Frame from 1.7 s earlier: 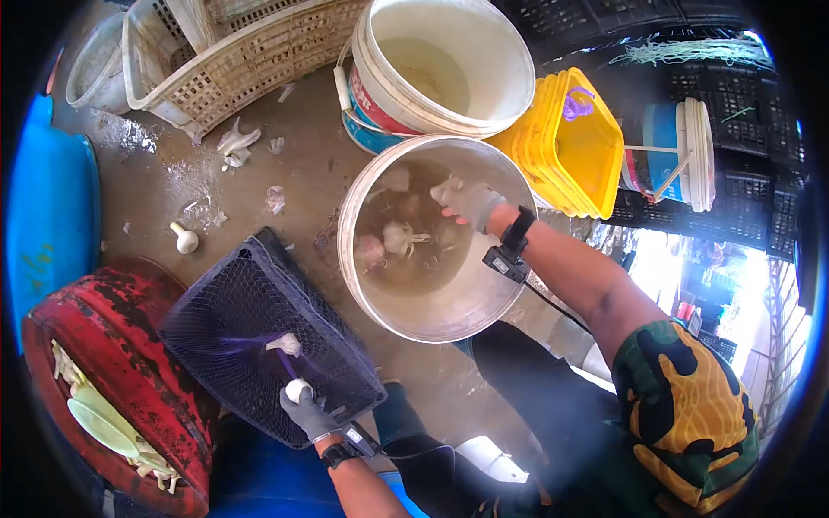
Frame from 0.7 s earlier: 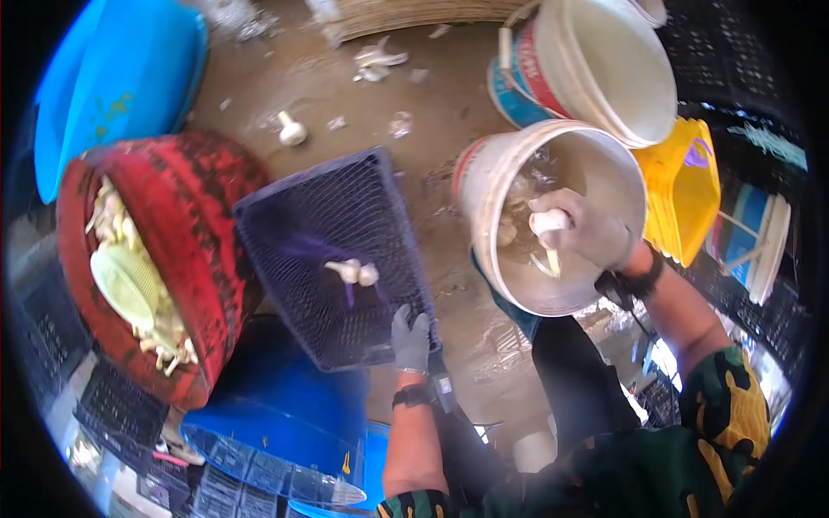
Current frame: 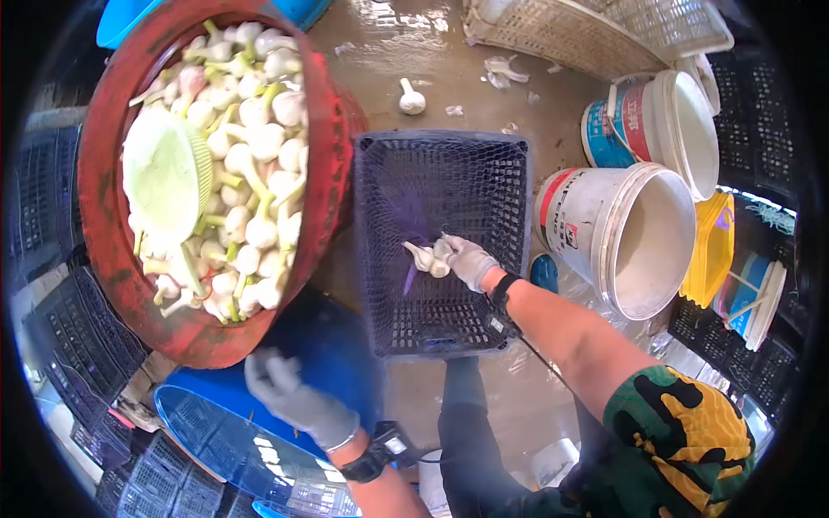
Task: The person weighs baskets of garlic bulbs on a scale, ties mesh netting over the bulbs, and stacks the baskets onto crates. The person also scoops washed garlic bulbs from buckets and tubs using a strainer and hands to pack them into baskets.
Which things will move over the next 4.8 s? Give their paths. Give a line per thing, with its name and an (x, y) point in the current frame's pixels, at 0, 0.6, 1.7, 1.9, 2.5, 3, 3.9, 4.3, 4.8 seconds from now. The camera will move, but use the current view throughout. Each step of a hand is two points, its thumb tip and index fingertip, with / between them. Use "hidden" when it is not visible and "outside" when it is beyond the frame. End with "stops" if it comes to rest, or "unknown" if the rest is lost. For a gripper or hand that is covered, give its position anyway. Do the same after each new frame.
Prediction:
pale green strainer scoop: (167, 179) (167, 179) (132, 191) (154, 192) (169, 206) (147, 208) (454, 252) (403, 64) (218, 52)
handful of garlic bulbs: (443, 250) (245, 350) hidden hidden hidden hidden hidden hidden hidden
left hand: (269, 354)/(259, 346) (164, 330)/(161, 349) (169, 331)/(159, 358) (168, 329)/(164, 355) (168, 327)/(159, 358) (170, 324)/(160, 358) (168, 327)/(163, 353) (159, 340)/(166, 345) (167, 336)/(168, 349)
right hand: (444, 250)/(442, 234) (148, 207)/(166, 173) (157, 182)/(153, 143) (182, 188)/(181, 164) (198, 227)/(208, 233) (184, 241)/(192, 242) (516, 305)/(520, 260) (509, 196)/(507, 164) (247, 48)/(275, 37)

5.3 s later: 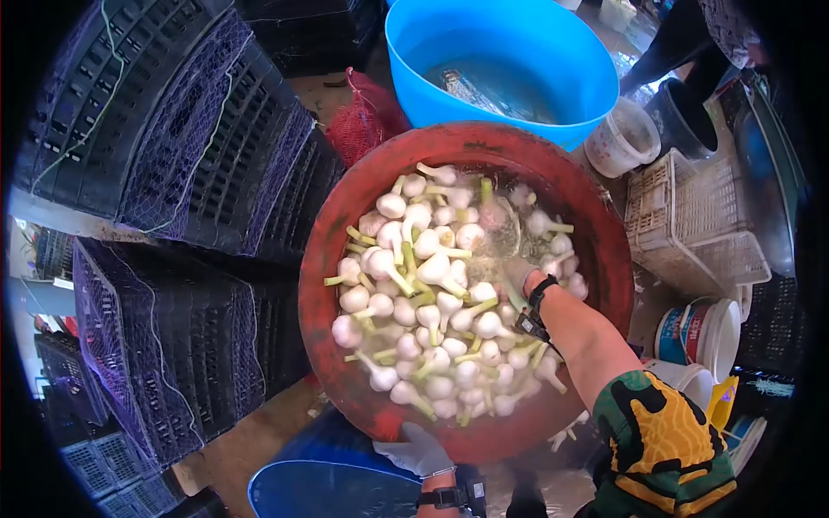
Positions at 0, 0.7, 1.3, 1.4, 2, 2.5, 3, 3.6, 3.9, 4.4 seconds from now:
pale green strainer scoop: (490, 233) (501, 265) (660, 383) (645, 387) (542, 206) (495, 239) (501, 242) (669, 297) (657, 372) (629, 268)
right hand: (497, 274)/(496, 277) (530, 307)/(519, 312) (659, 415)/(669, 400) (664, 403)/(676, 387) (574, 237)/(590, 222) (508, 271)/(508, 272) (521, 272)/(513, 279) (685, 355)/(659, 359) (652, 414)/(657, 400) (656, 319)/(658, 303)

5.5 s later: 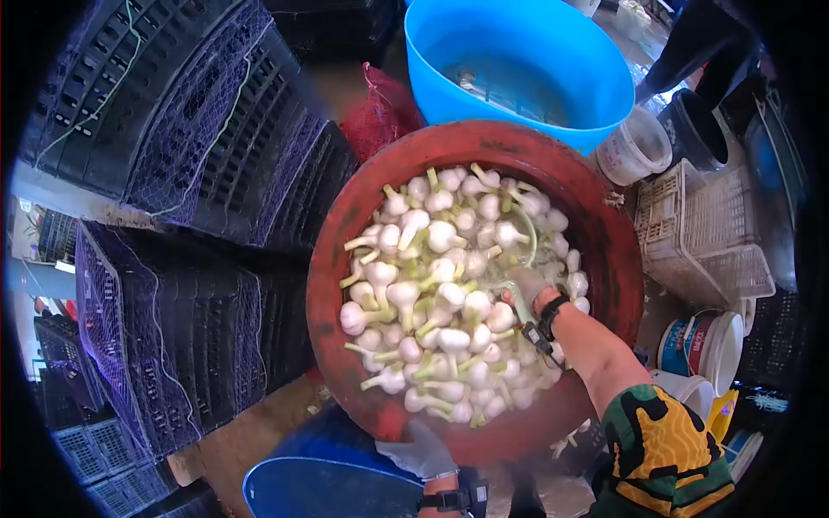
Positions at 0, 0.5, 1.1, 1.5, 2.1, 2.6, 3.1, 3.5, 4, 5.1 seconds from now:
pale green strainer scoop: (503, 240) (490, 223) (689, 296) (669, 352) (524, 241) (487, 249) (487, 250) (579, 261) (613, 392) (524, 240)
left hand: (410, 421)/(380, 431) (407, 423)/(379, 433) (411, 416)/(385, 429) (408, 419)/(380, 431) (407, 420)/(380, 432) (410, 421)/(378, 432) (407, 421)/(377, 433) (414, 417)/(386, 426) (519, 477)/(490, 474) (461, 427)/(451, 428)
right hand: (508, 266)/(502, 271) (513, 264)/(502, 273) (692, 388)/(685, 378) (670, 394)/(678, 380) (537, 295)/(545, 291) (498, 278)/(490, 286) (514, 301)/(499, 306) (619, 353)/(605, 351) (631, 437)/(649, 416) (571, 283)/(573, 277)

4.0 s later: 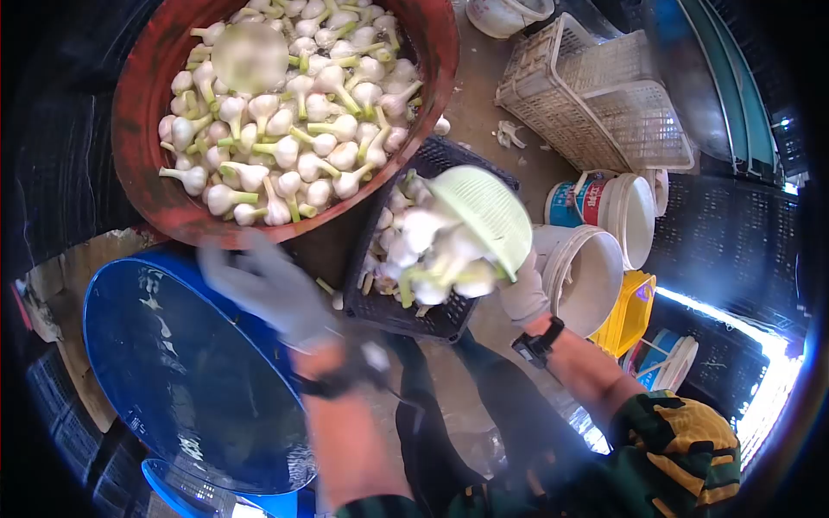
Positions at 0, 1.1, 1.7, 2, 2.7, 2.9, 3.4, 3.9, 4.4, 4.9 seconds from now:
pale green strainer scoop: (477, 223) (362, 63) (336, 102) (324, 93) (434, 53) (501, 149) (513, 89) (289, 34) stops
left hand: (249, 226)/(221, 229) (221, 191)/(217, 201) (216, 193)/(215, 202) (215, 192)/(216, 204) (222, 196)/(219, 202) (231, 204)/(226, 207) (221, 189)/(219, 200) stops
right hand: (503, 267)/(523, 235) (386, 63)/(395, 65) (339, 109)/(340, 119) (332, 82)/(327, 98) (513, 56)/(488, 70) (560, 193)/(564, 167) (551, 128)/(550, 110) (480, 79)/(484, 72) (449, 257)/(452, 237) (449, 272)/(447, 245)

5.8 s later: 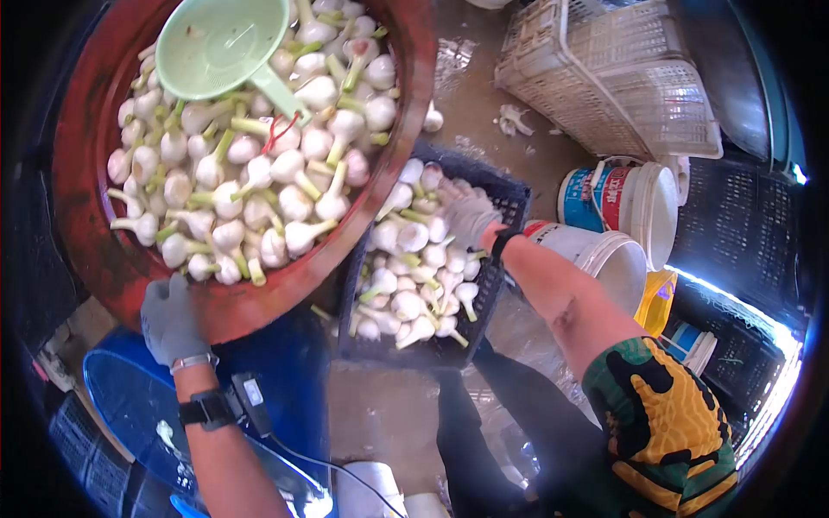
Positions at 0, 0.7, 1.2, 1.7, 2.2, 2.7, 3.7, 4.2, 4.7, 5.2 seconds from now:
dark plastic basket with purple mesh: (427, 262) (427, 262) (427, 262) (427, 262) (427, 262) (427, 262) (413, 258) (428, 255) (436, 249) (438, 236)
left hand: (175, 273)/(174, 285) (175, 272)/(175, 288) (174, 270)/(174, 285) (174, 273)/(173, 285) (172, 274)/(172, 284) (171, 269)/(169, 279) (355, 371)/(343, 364) (366, 350)/(350, 349) (441, 247)/(397, 219) (386, 190)/(376, 183)
right hand: (453, 213)/(440, 190) (419, 217)/(421, 209) (428, 165)/(437, 170) (386, 271)/(380, 255) (388, 301)/(376, 284) (475, 236)/(470, 221) (475, 172)/(490, 165) (479, 175)/(492, 166) (483, 176)/(494, 167) (444, 132)/(436, 110)

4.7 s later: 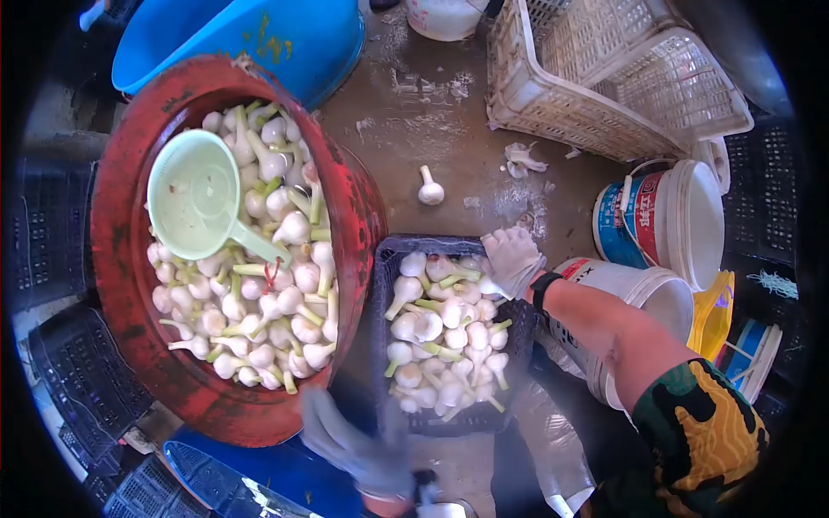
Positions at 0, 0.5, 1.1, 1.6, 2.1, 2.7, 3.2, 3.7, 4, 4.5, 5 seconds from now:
dark plastic basket with purple mesh: (449, 337) (449, 324) (449, 324) (449, 335) (444, 331) (442, 322) (447, 322) (455, 387) (476, 422) (483, 439) (480, 444)
white garlic bulb with stem: (430, 190) (430, 186) (440, 239) (449, 279) (449, 279) (475, 324) hidden hidden hidden hidden hidden
left hand: (392, 393)/(340, 386) (346, 342)/(334, 340) (342, 342)/(330, 337) (337, 359)/(316, 355) (429, 422)/(423, 430) (431, 420)/(423, 426) (433, 421)/(426, 427) (453, 441)/(445, 444) (464, 478)/(453, 480) (472, 492)/(472, 492) (468, 497)/(469, 494)
right hand: (482, 257)/(492, 244) (435, 216)/(425, 191) (460, 250)/(435, 237) (450, 256)/(461, 234) (446, 265)/(456, 237) (487, 338)/(471, 322) (560, 321)/(558, 289) (524, 344)/(513, 311) (488, 397)/(488, 371) (478, 405)/(485, 379) (489, 393)/(490, 372)

